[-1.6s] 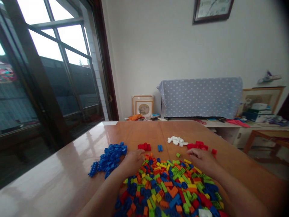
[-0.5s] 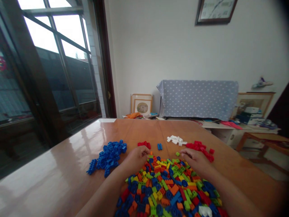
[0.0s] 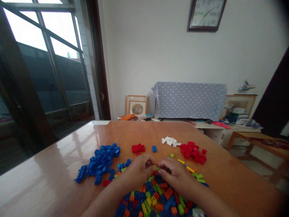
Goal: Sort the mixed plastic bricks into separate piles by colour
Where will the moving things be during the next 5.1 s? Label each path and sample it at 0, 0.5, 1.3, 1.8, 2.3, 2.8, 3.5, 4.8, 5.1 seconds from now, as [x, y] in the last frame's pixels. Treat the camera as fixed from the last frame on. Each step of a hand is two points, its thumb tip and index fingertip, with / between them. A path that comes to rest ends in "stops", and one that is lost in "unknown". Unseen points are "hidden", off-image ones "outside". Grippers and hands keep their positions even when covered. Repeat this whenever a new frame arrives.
lime green brick: [156, 168] [176, 153] [175, 157] stops
left hand: [155, 168]/[156, 167] [151, 160]/[151, 161] [148, 159]/[149, 160] [147, 159]/[149, 159] [147, 159]/[149, 159] [147, 160]/[149, 160] [148, 160]/[149, 160] [155, 168]/[158, 162] [157, 173]/[161, 167]
right hand: [160, 172]/[158, 172] [179, 153]/[179, 154] [179, 154]/[177, 153] [176, 163]/[173, 161] [181, 155]/[180, 155] [182, 156]/[178, 149] [184, 165]/[182, 165] [168, 167]/[163, 164] [167, 171]/[164, 173]

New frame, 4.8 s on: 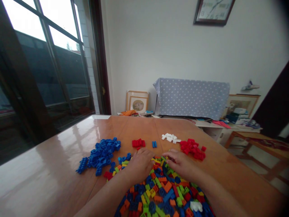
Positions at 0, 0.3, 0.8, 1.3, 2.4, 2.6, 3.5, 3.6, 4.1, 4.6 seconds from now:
yellow brick pair: hidden hidden hidden hidden hidden [158, 164] [159, 159] [159, 158] [163, 158] [159, 156]
left hand: [155, 162]/[158, 156] [157, 167]/[160, 162] [157, 167]/[159, 169] [155, 167]/[161, 167] [157, 172]/[162, 168] [154, 166]/[161, 163] [162, 159]/[159, 158] [160, 158]/[157, 157] [164, 160]/[159, 158] [161, 153]/[155, 154]
right hand: [168, 161]/[162, 158] [166, 166]/[163, 168] [168, 168]/[165, 168] [168, 169]/[163, 170] [163, 166]/[163, 169] [162, 163]/[161, 165] [162, 160]/[161, 160] [162, 159]/[161, 159] [165, 153]/[164, 156] [160, 163]/[156, 153]

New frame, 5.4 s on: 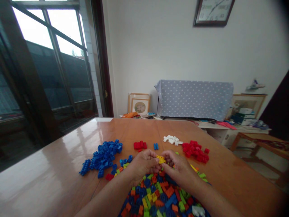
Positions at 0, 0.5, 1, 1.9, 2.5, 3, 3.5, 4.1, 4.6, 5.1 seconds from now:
yellow brick pair: [161, 159] [161, 161] [160, 163] [188, 146] [188, 147] [188, 144] [209, 165] [196, 164] [175, 156] [152, 140]
left hand: [161, 160]/[157, 158] [163, 161]/[158, 161] [163, 163]/[159, 162] [154, 150]/[151, 151] [127, 136]/[125, 137] [130, 137]/[128, 138] [136, 139]/[134, 141] [128, 136]/[126, 137] [125, 141]/[127, 141] [130, 158]/[133, 156]
right hand: [164, 165]/[160, 159] [164, 166]/[160, 164] [164, 168]/[159, 162] [188, 149]/[189, 147] [188, 149]/[190, 150] [188, 146]/[190, 147] [209, 165]/[214, 170] [197, 168]/[198, 168] [176, 158]/[177, 158] [154, 142]/[155, 142]

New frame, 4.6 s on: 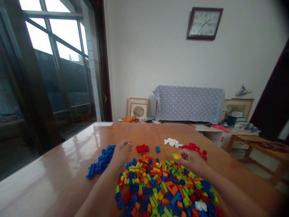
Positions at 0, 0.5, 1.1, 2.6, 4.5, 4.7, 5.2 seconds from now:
yellow brick pair: [177, 157] [154, 143] [151, 141] stops
left hand: [131, 144]/[132, 144] [135, 160]/[137, 159] [135, 161]/[137, 162] [140, 163]/[144, 165] unknown
right hand: [178, 159]/[179, 159] [156, 144]/[157, 145] [152, 142]/[153, 141] [150, 159]/[148, 158] [174, 153]/[174, 156] [172, 156]/[173, 160] [175, 166]/[172, 166]

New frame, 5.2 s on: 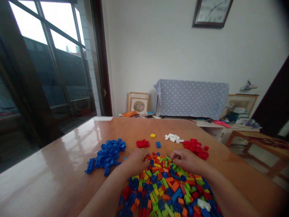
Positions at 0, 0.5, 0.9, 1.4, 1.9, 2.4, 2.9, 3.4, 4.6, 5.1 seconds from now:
left hand: [149, 162]/[151, 157] [152, 168]/[153, 162] [145, 159]/[145, 162] [149, 165]/[152, 163] [156, 168]/[159, 167] [157, 163]/[158, 164] [157, 159]/[156, 161] [154, 158]/[154, 159] [157, 150]/[156, 150] [159, 149]/[160, 149]
right hand: [177, 162]/[173, 162] [186, 162]/[184, 163] [196, 165]/[197, 167] [195, 172]/[197, 172] [193, 169]/[191, 168] [191, 166]/[189, 166] [193, 176]/[189, 176] [195, 180]/[189, 176] [157, 150]/[158, 153] [159, 150]/[160, 152]

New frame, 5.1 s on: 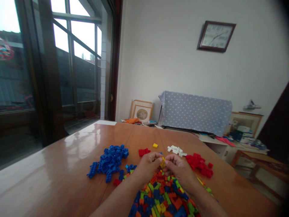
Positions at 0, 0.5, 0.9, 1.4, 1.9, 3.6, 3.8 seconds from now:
yellow brick pair: [163, 162] [164, 161] [164, 163] [166, 162] [165, 163] [159, 147] [159, 148]
left hand: [165, 159]/[165, 160] [166, 159]/[165, 158] [167, 160]/[165, 160] [167, 161]/[165, 161] [167, 164]/[163, 164] [141, 143]/[138, 146] [141, 143]/[139, 146]
right hand: [166, 160]/[166, 163] [167, 160]/[167, 162] [166, 161]/[166, 161] [168, 159]/[167, 162] [167, 161]/[167, 163] [157, 144]/[158, 143] [157, 146]/[158, 146]

